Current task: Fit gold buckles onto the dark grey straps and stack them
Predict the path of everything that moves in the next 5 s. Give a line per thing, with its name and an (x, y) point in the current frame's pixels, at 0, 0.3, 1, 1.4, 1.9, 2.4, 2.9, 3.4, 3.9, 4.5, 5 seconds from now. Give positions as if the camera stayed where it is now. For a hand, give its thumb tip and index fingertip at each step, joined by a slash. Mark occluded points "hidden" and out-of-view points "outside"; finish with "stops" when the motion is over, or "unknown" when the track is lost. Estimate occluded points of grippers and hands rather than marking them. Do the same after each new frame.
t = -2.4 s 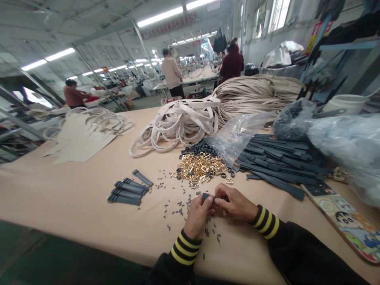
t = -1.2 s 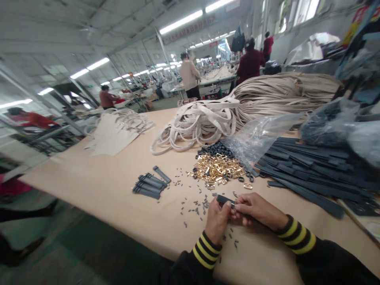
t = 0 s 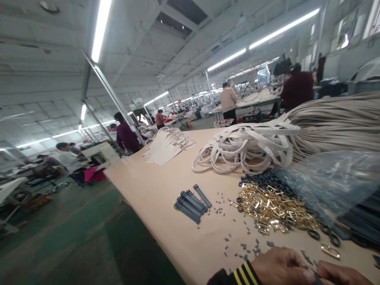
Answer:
dark grey strap: (322, 275) (326, 277) (317, 266) (324, 262) (318, 256) (318, 260) (319, 254) (331, 257) (342, 280) outside outside
gold buckle: (307, 259) (308, 257) (300, 252) (296, 249) (296, 246) (297, 248) (298, 250) (298, 252) (299, 253) (306, 266) (275, 239)
small dark grey loop: hidden hidden hidden (311, 227) (334, 254) (323, 262) (310, 252) (307, 259) (342, 280) outside outside
left hand: (312, 282)/(311, 280) (314, 265)/(311, 276) (314, 261)/(310, 269) (306, 249)/(301, 255) (304, 246)/(300, 252) (307, 251)/(302, 255) (303, 247)/(298, 252) (302, 250)/(309, 267) (317, 262)/(311, 268) (325, 277)/(317, 280) outside

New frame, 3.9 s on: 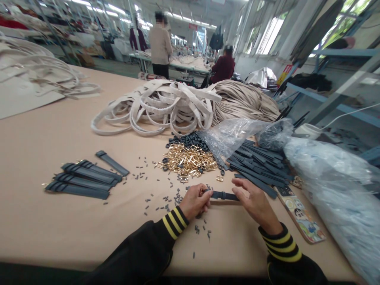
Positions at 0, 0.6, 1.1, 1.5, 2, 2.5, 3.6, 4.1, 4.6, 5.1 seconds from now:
dark grey strap: (226, 196) (221, 205) (221, 208) (218, 209) (177, 180) hidden (113, 164) stops
dark grey strap: hidden hidden hidden hidden hidden (251, 179) (216, 194) (228, 189) (225, 196) (214, 199)
gold buckle: (205, 191) (208, 197) (191, 188) (177, 181) (160, 171) hidden hidden hidden hidden hidden
small dark grey loop: (223, 196) (220, 204) (220, 208) hidden hidden hidden hidden hidden hidden hidden
left hand: (214, 192)/(210, 197) (216, 198)/(212, 202) (217, 205)/(216, 210) (216, 205)/(216, 210) (164, 172)/(162, 175) unknown
right hand: (233, 192)/(230, 186) (222, 206)/(225, 218) (220, 210)/(224, 222) (216, 211)/(210, 220) (226, 187)/(224, 188) (251, 183)/(251, 179) (218, 197)/(218, 201) (231, 184)/(228, 182) (225, 196)/(224, 195) (206, 190)/(205, 192)

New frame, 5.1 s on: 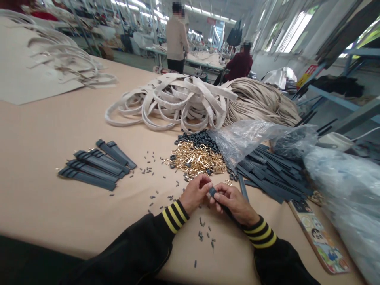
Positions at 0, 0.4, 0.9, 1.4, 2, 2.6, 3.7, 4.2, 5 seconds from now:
dark grey strap: (222, 206) (221, 199) (221, 191) (216, 191) (220, 192) (224, 194) (218, 187) (220, 182) (212, 183)
gold buckle: hidden hidden hidden hidden (205, 180) (211, 183) (203, 180) (203, 191) (203, 191)
left hand: (213, 184)/(211, 185) (215, 189)/(213, 196) (199, 178)/(202, 179) (194, 174)/(194, 176) (204, 175)/(203, 184) (204, 175)/(204, 185) (203, 176)/(200, 180) (187, 169)/(187, 172) (190, 171)/(187, 172)
right hand: (216, 195)/(213, 196) (215, 193)/(212, 195) (216, 185)/(217, 191) (209, 181)/(207, 186) (209, 180)/(209, 182) (213, 181)/(214, 183) (215, 182)/(214, 187) (219, 180)/(216, 183) (213, 184)/(211, 190)

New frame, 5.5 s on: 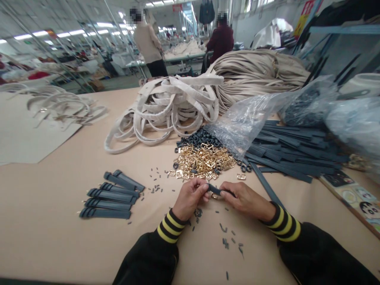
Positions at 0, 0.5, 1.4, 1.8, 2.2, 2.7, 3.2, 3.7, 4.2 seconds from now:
dark grey strap: (218, 192) (223, 195) (215, 212) (236, 181) (233, 187) (231, 196) (232, 200) (230, 202) (230, 208)
gold buckle: (215, 196) (215, 196) (215, 196) (216, 193) (219, 193) (224, 200) (226, 203) (222, 199) (214, 200)
small dark grey loop: (209, 187) (216, 195) (217, 212) (237, 182) (233, 187) (231, 196) (230, 200) (231, 202) (233, 207)
left hand: (211, 185)/(207, 188) (215, 191)/(212, 195) (214, 212)/(213, 217) (215, 195)/(212, 195) (220, 196)/(219, 201) (229, 205)/(229, 206) (233, 210)/(233, 214) (228, 205)/(223, 211) (217, 203)/(210, 209)
right hand: (223, 193)/(224, 200) (227, 194)/(235, 202) (222, 213)/(222, 218) (241, 190)/(239, 193) (238, 189)/(241, 198) (237, 197)/(230, 201) (236, 202)/(227, 205) (235, 205)/(226, 208) (238, 209)/(228, 210)

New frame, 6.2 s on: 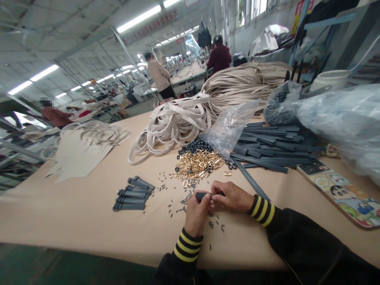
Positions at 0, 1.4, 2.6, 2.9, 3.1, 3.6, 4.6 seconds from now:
dark grey strap: (203, 196) (205, 198) (208, 202) (209, 204) (215, 201) (225, 194) (211, 190)
gold buckle: hidden hidden hidden (202, 202) (205, 200) (209, 198) (204, 194)
right hand: (215, 197)/(215, 196) (212, 198)/(217, 201) (211, 210)/(219, 207) (208, 202)/(215, 206) (215, 208)/(217, 207) (217, 180)/(220, 183) (215, 186)/(217, 189)

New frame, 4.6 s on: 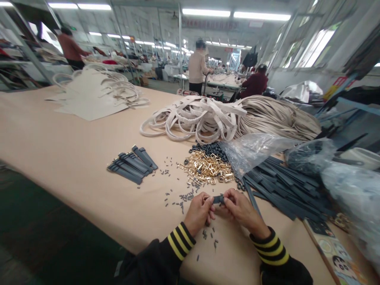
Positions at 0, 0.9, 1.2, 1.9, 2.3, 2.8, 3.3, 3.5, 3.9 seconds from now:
dark grey strap: (219, 200) (220, 203) (219, 202) (223, 200) (225, 201) (226, 202) (230, 205) (231, 208) (226, 211)
left hand: (215, 196)/(213, 204) (216, 199)/(212, 206) (215, 200)/(212, 206) (214, 199)/(212, 207) (213, 198)/(213, 208) (216, 201)/(215, 210) (217, 200)/(213, 207) (218, 203)/(215, 208) (220, 206)/(217, 210)
right hand: (225, 198)/(225, 201) (220, 201)/(222, 204) (221, 199)/(220, 206) (215, 201)/(219, 206) (214, 204)/(215, 207) (215, 204)/(218, 211) (235, 195)/(232, 195) (233, 210)/(237, 218) (227, 216)/(229, 224)

